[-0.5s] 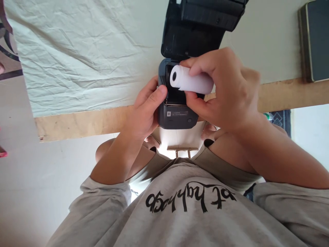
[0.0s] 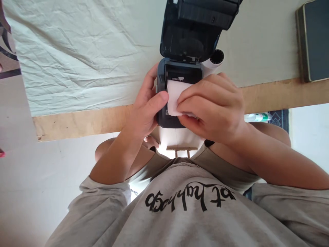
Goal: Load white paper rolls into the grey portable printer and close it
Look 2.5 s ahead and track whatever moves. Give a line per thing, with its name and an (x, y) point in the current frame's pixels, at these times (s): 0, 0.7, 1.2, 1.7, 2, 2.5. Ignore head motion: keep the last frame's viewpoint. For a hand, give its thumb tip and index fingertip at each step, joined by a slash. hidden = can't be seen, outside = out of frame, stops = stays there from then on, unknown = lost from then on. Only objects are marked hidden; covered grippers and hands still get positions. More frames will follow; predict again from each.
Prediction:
grey portable printer: (181, 79) (183, 90) (183, 93) (182, 93) stops
white paper roll with narrow core: (179, 95) (185, 114) (184, 121) (182, 119) stops
left hand: (167, 91)/(173, 70) (178, 115)/(170, 70) (176, 103)/(177, 82) (173, 102)/(176, 83) (171, 100)/(175, 82) (138, 80)/(171, 82)

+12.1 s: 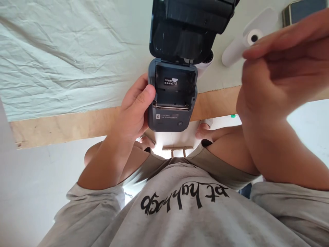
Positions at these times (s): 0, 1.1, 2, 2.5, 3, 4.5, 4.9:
grey portable printer: (173, 88) (172, 89) (172, 89) (173, 89) (173, 88) (172, 87) (173, 95)
white paper roll with wide black core: (205, 64) (217, 70) (218, 81) (219, 77) (246, 67) (173, 100) (172, 124)
left hand: (149, 78)/(171, 80) (147, 79)/(169, 80) (149, 79)/(170, 79) (148, 79)/(169, 78) (147, 78)/(169, 77) (168, 112)/(162, 74) (164, 104)/(165, 78)
right hand: (245, 49)/(254, 53) (219, 73)/(222, 52) (222, 73)/(215, 65) (224, 65)/(210, 62) (232, 78)/(235, 53) unknown

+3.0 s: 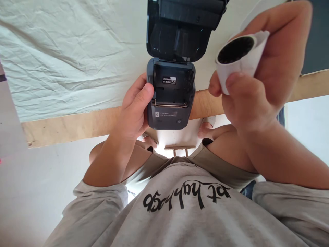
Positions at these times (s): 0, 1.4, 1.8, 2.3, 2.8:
grey portable printer: (171, 86) (170, 85) (170, 93) (169, 93) (171, 90)
white paper roll with wide black core: (239, 62) (171, 98) (170, 121) (170, 118) (170, 118)
left hand: (145, 77)/(167, 76) (167, 110)/(160, 72) (162, 102)/(163, 77) (162, 99)/(164, 79) (135, 73)/(163, 66)

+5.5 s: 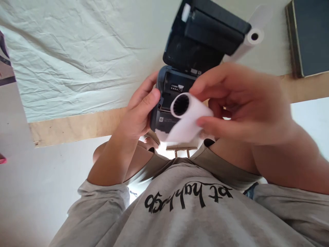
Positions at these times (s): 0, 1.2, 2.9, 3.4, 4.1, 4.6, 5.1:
grey portable printer: (176, 89) (169, 88) (174, 89) (174, 90) (169, 97) (170, 85) (173, 87)
white paper roll with narrow core: (249, 42) (249, 42) (242, 54) (263, 47) (176, 83) (164, 103) (173, 101)
white paper roll with wide black core: (190, 115) (201, 67) stops
left hand: (156, 75)/(171, 77) (145, 76)/(163, 76) (151, 79)/(168, 77) (154, 77)/(171, 78) (155, 87)/(162, 75) (158, 95)/(164, 73) (172, 118)/(159, 63)
right hand: (197, 120)/(195, 95) (234, 72)/(247, 30) (239, 70)/(235, 42) (260, 52)/(260, 23) (183, 91)/(169, 77) (177, 112)/(181, 118) unknown

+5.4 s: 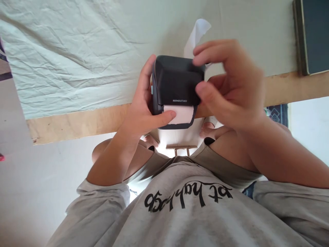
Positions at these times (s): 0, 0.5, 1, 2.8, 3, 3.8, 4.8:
grey portable printer: (177, 89) (175, 91) (175, 91) (174, 85) (175, 85) (168, 86) (170, 85)
white paper roll with narrow core: (179, 115) (175, 117) (176, 118) (177, 89) (179, 89) (285, 32) (239, 52)
left hand: (175, 115)/(164, 62) (168, 98)/(171, 79) (166, 97)/(171, 75) (156, 81)/(171, 74) (156, 83)/(173, 78) (147, 77)/(161, 69) (141, 78)/(161, 68)
right hand: (199, 88)/(192, 69) (180, 105)/(180, 71) (181, 104)/(182, 70) unknown

